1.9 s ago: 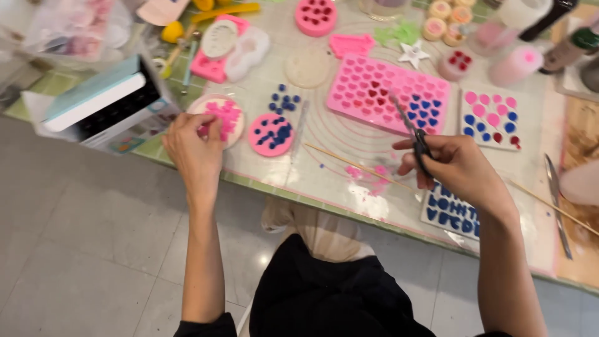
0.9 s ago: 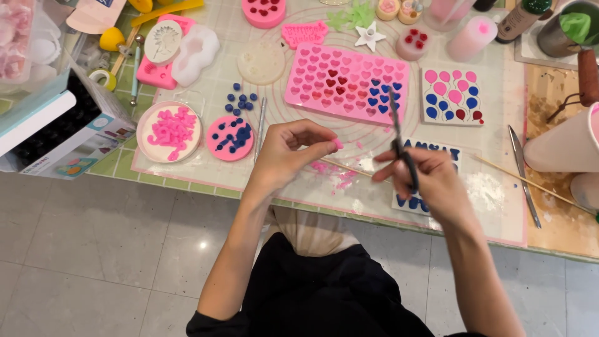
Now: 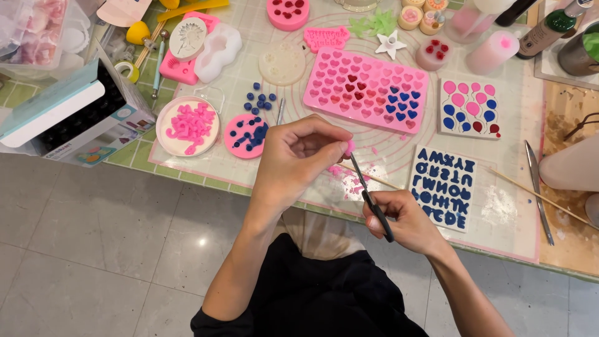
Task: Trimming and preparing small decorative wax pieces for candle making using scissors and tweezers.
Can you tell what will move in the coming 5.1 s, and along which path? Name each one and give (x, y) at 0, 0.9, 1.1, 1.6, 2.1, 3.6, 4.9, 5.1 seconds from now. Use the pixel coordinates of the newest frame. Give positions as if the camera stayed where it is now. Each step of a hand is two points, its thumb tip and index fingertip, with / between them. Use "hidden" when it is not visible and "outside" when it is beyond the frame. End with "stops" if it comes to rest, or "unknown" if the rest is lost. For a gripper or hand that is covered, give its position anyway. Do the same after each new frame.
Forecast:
black-handled scissors: (368, 195) (380, 185) (375, 185) (408, 149) (406, 147) (393, 187) (399, 189) (398, 187)
small pink wax piece: (349, 148) (352, 145) (354, 148) (368, 168) (381, 171) (369, 152) (371, 158) (369, 158)
left hand: (344, 147)/(347, 137) (342, 146)/(346, 133) (344, 148)/(348, 138) (363, 169)/(366, 159) (372, 172)/(381, 160) (360, 154)/(366, 149) (359, 159)/(364, 156) (358, 157)/(364, 153)
right hand: (365, 222)/(373, 225) (378, 206)/(375, 216) (379, 212)/(372, 217) (382, 170)/(372, 166) (392, 163)/(382, 184) (381, 212)/(413, 209) (404, 209)/(419, 207) (401, 204)/(418, 209)

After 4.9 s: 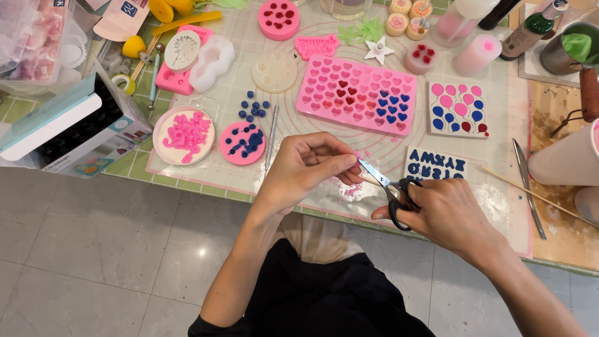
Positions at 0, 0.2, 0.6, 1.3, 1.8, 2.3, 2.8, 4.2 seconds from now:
black-handled scissors: (389, 189) (389, 187) (410, 143) (421, 166) (417, 160) (418, 154) (389, 169) (363, 193)
small pink wax piece: (358, 158) (357, 158) (360, 159) (360, 165) (363, 164) (358, 152) (330, 142) (353, 152)
left hand: (348, 160)/(352, 157) (347, 158)/(352, 155) (354, 163)/(355, 156) (353, 163)/(353, 156) (353, 164)/(351, 160) (352, 159)/(355, 154) (323, 144)/(329, 143) (350, 155)/(349, 156)
right hand: (396, 208)/(410, 206) (392, 203)/(410, 208) (382, 162)/(362, 161) (364, 166)/(360, 160) (363, 170)/(358, 159) (389, 147)/(365, 159) (370, 181)/(358, 174) (358, 210)/(355, 223)

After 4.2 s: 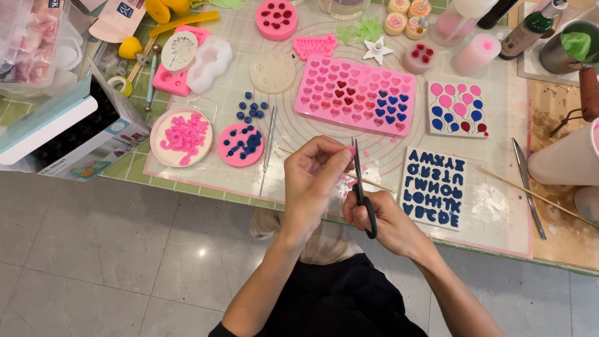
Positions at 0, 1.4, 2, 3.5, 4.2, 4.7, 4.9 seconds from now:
black-handled scissors: (361, 192) (368, 201) (385, 176) (417, 174) (416, 173) (408, 186) (411, 182)
small pink wax piece: (351, 151) (341, 166) (343, 166) (352, 161) stops
left hand: (348, 154)/(347, 155) (336, 164)/(335, 168) (333, 164)/(336, 171) (349, 160)/(348, 161) stops
right hand: (357, 210)/(354, 222) (364, 222)/(379, 239) (344, 176)/(343, 159) (356, 171)/(356, 156) (359, 169)/(355, 154) (355, 173)/(357, 157) (363, 169)/(357, 155)

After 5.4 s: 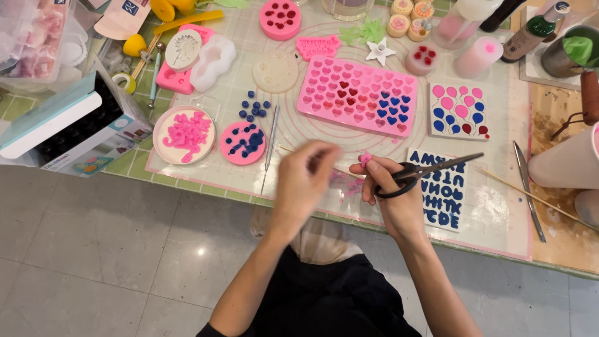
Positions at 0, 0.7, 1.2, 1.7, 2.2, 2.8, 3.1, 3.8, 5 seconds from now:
black-handled scissors: (421, 172) (430, 171) (439, 183) (439, 184) (439, 187) (435, 189) (428, 185) (425, 189) (443, 183)
small pink wax piece: (365, 159) (375, 162) (373, 162) (374, 164) (372, 165) (380, 165) (372, 161) (375, 161) (380, 161)
slim metal craft tool: (271, 147) (285, 111) (359, 189) (367, 196) (391, 209) (360, 188) (356, 176) (352, 169) (337, 181)
left hand: (337, 154)/(339, 151) (283, 119)/(283, 118) (368, 184)/(364, 174) (376, 188)/(373, 179) (387, 196)/(388, 187) (361, 183)/(378, 163) (367, 177)/(371, 162) (374, 162)/(368, 158) (369, 169)/(362, 164)
right hand: (374, 163)/(361, 163) (385, 166)/(375, 163) (381, 169)/(375, 159) (382, 173)/(379, 159) (382, 174)/(377, 158) (381, 171)/(377, 155) (372, 172)/(372, 152) (373, 170)/(374, 154) (379, 171)/(380, 154)

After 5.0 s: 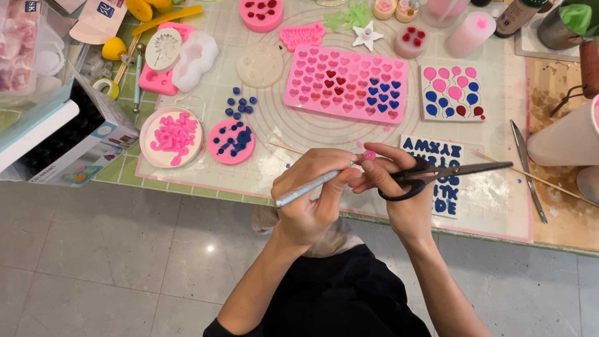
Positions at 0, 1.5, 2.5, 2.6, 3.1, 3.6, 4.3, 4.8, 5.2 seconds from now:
black-handled scissors: (434, 173) (425, 174) (429, 187) (424, 185) (416, 187) (426, 178) (425, 165) (425, 166) (428, 174)
small pink wax piece: (369, 154) (367, 153) (366, 162) (363, 161) (354, 166) (358, 162) (361, 155) (360, 157) (364, 160)
slim metal craft tool: (314, 184) (344, 193) (270, 127) (256, 150) stops
left hand: (353, 166)/(345, 162) (372, 168)/(360, 163) (300, 141)/(291, 133) (341, 159)/(339, 144) (349, 168)/(350, 166) (354, 169)/(357, 161) (351, 162)/(352, 156) (353, 164)/(348, 161) (355, 168)/(353, 164)
right hand: (368, 166)/(368, 148) (368, 165)/(369, 149) (364, 172)/(365, 153) (360, 171)/(363, 151) (358, 177)/(353, 156) (367, 168)/(362, 156) (369, 162)/(365, 157) (371, 161)/(368, 159) (370, 165)/(363, 146)

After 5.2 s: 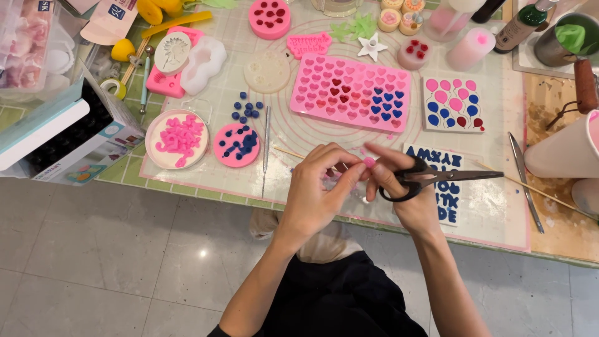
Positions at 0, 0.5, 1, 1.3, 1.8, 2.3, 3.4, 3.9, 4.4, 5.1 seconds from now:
black-handled scissors: (431, 177) (432, 172) (371, 183) (389, 167) (548, 210) (517, 217) (415, 178) (438, 258) stops
small pink wax piece: (369, 162) (381, 171) (261, 153) (166, 152) hidden hidden hidden hidden hidden hidden
wooden skewer: (290, 154) (290, 154) (290, 154) (290, 154) (328, 208) (262, 196) (381, 325) stops
round pink mold with blue wax berries: (237, 145) (237, 145) (237, 145) (237, 145) (237, 145) (237, 145) (256, 123) (301, 146) (341, 156) (339, 176)
left hand: (361, 169)/(358, 165) (375, 178)/(369, 173) (258, 161)/(258, 157) (180, 152)/(173, 147) (290, 170)/(295, 168) (270, 162)/(266, 152) (253, 117)/(247, 97) (284, 137)/(281, 119) (316, 161)/(311, 134) (319, 162)/(309, 139)
right hand: (374, 167)/(368, 149) (391, 174)/(379, 164) (361, 171)/(360, 163) (406, 170)/(410, 162) (521, 196)/(479, 162) (464, 177)/(460, 183) (380, 136)/(395, 122) (374, 147)/(383, 134) (357, 145)/(342, 137) (345, 163)/(333, 156)

